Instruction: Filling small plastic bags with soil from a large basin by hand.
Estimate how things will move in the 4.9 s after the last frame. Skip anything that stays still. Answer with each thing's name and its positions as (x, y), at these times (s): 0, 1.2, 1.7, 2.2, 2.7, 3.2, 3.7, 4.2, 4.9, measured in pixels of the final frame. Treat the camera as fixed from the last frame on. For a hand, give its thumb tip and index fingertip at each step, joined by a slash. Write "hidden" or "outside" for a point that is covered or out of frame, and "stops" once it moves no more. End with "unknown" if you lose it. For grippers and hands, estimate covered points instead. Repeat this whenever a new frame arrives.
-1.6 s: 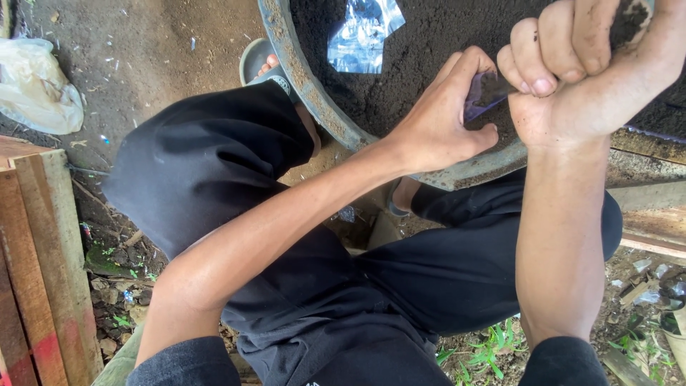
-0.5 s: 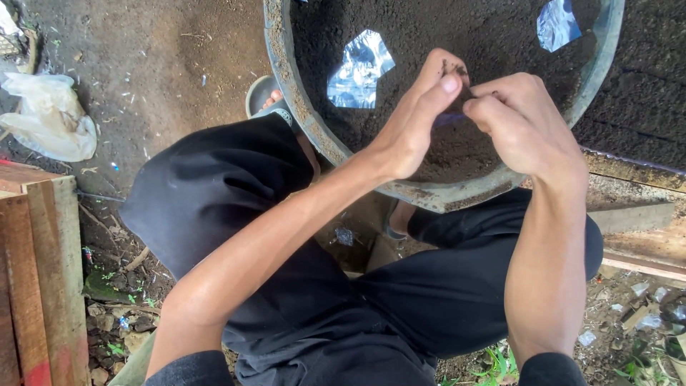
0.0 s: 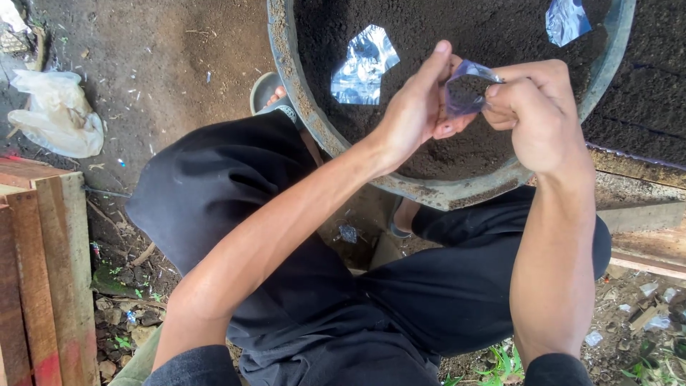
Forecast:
small translucent purple plastic bag: (467, 88) (469, 117) (466, 119) (452, 117) (422, 59) (406, 49) (417, 49) (421, 43) (462, 118)
left hand: (444, 50)/(482, 92) (461, 79)/(457, 138) (453, 78)/(450, 141) (447, 75)/(465, 133) (408, 32)/(428, 71) (389, 10)/(418, 55) (402, 15)/(420, 61) (400, 14)/(437, 57) (452, 85)/(464, 130)
right hand: (495, 91)/(529, 113) (649, 22)/(600, 86) (630, 44)/(556, 96) (632, 94)/(521, 115) (417, 106)/(481, 182) (380, 140)/(448, 170) (388, 148)/(431, 164) (512, 39)/(499, 47) (640, 27)/(580, 92)

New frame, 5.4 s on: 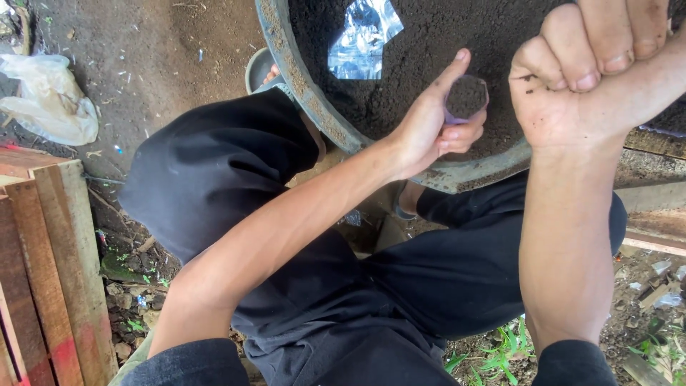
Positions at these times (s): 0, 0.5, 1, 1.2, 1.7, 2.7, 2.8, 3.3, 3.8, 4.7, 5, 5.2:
small translucent purple plastic bag: (465, 99) (463, 100) (472, 94) (470, 94) (467, 94) (460, 77) (464, 73) (490, 57) outside (588, 122) (578, 125) (576, 124)
left hand: (466, 61)/(461, 120) (455, 59)/(458, 112) (464, 51)/(474, 112) (466, 49)/(466, 110) (460, 57)/(464, 110) (445, 40)/(478, 60) (434, 38)/(483, 68) (419, 28)/(494, 50) (493, 18)/outside outside outside outside
right hand: outside/(645, 60) outside/(647, 47) outside/(581, 54) outside/(586, 70) outside/(571, 78) (450, 97)/(469, 56) (452, 95)/(466, 51) (467, 58)/(484, 40) (666, 109)/(680, 101) (584, 151)/(610, 127) (557, 143)/(590, 124) (556, 139)/(579, 123)

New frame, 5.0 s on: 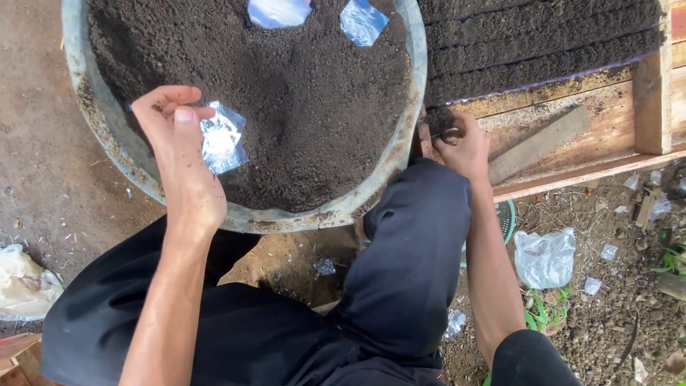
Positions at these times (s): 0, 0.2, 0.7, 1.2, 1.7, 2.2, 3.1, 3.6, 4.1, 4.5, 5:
small translucent purple plastic bag: hidden hidden hidden hidden (212, 104) (242, 161) (178, 139) (206, 149) (195, 139) (221, 146) (215, 139)
left hand: (182, 114)/(186, 97) (194, 115)/(199, 96) (171, 111)/(195, 106) (126, 181)/(133, 120) (152, 134)/(131, 108) (249, 168)/(257, 164) (167, 132)/(196, 160) (206, 147)/(214, 151) (177, 133)/(192, 136) (209, 174)/(183, 132) (188, 141)/(175, 122)
right hand: (435, 140)/(451, 115) (434, 137)/(444, 118) (454, 132)/(466, 115) (237, 144)/(256, 116) (226, 112)/(235, 110) (250, 148)/(248, 119) (253, 153)/(256, 113) (243, 181)/(227, 122) (243, 182)/(220, 149) (264, 191)/(212, 134) (271, 140)/(236, 126)

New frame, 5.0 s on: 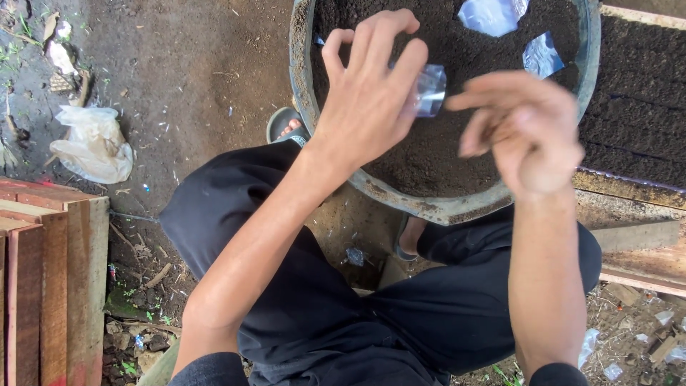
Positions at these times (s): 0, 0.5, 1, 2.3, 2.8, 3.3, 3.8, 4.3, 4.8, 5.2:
small translucent purple plastic bag: (428, 91) (415, 77) (407, 69) (451, 138) stops
left hand: (397, 83)/(413, 62) (431, 85)/(424, 77) (428, 78)/(415, 77) (465, 149)/(454, 134) (464, 155)/(453, 135) (469, 159)/(453, 137) (473, 156)/(460, 139) (468, 151)/(456, 134) (475, 156)/(457, 133) (475, 153)/(455, 130)
right hand: (507, 112)/(473, 87) (412, 113)/(407, 89) (377, 156)/(377, 124) (603, 39)/(555, 98) (568, 42)/(527, 94) (555, 47)/(523, 105) (559, 50)/(521, 116) (560, 52)/(524, 119) (553, 53)/(521, 117) (549, 49)/(524, 113)

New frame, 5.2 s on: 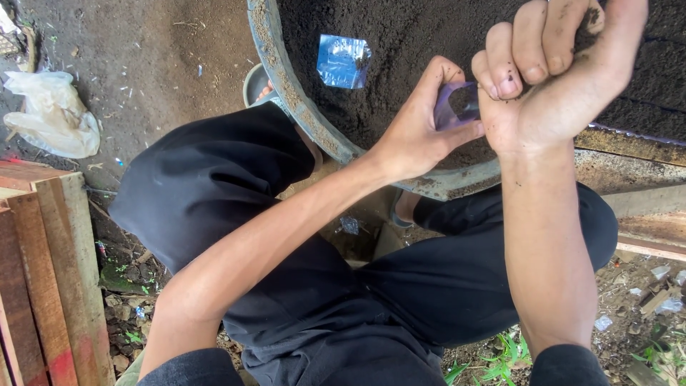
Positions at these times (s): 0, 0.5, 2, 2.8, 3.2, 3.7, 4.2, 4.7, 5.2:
small translucent purple plastic bag: (457, 105) (456, 103) (442, 88) (424, 64) (424, 71) (394, 86) (430, 90) (436, 122) (455, 114)
left hand: (486, 125)/(462, 96) (486, 121)/(458, 92) (435, 57)/(444, 71) (392, 19)/(428, 46) (398, 2)/(436, 28) (379, 17)/(442, 41) (400, 34)/(438, 55) (432, 70)/(466, 103) (450, 67)/(465, 98)
right hand: outside/(558, 75) outside/(545, 72) outside/(659, 14) (455, 65)/(486, 106) (405, 125)/(418, 134) (406, 120)/(404, 124) outside outside/(619, 28) outside/(567, 67)

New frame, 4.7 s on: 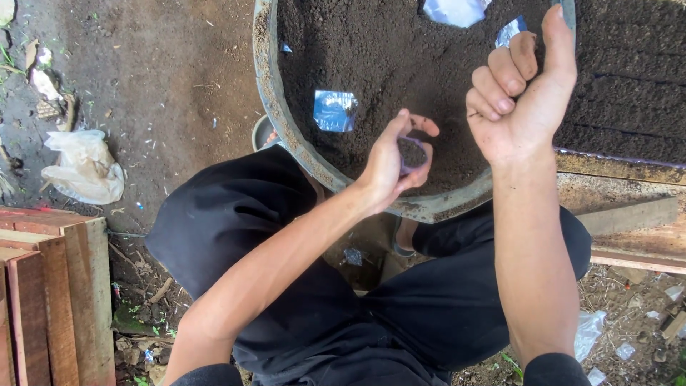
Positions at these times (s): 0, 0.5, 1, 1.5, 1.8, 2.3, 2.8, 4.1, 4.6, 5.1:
small translucent purple plastic bag: (411, 154) (425, 148) (423, 146) (422, 145) (421, 143) (414, 139) (401, 133) (487, 116) (575, 166) (557, 157)
left hand: (403, 114)/(433, 138) (415, 111)/(432, 135) (408, 107)/(429, 133) (408, 109)/(427, 129) (400, 105)/(425, 127) (381, 103)/(418, 127) (379, 96)/(422, 104) (383, 91)/(425, 75) (383, 85)/(404, 61) (372, 78)/(392, 46)
right hand: (555, 13)/(529, 79) (526, 39)/(491, 108) (509, 47)/(474, 112) (495, 51)/(462, 116) (522, 56)/(479, 125) (523, 74)/(451, 116) (405, 155)/(417, 124) (471, 127)/(473, 111) (558, 167)/(597, 160) (579, 160)/(584, 155)

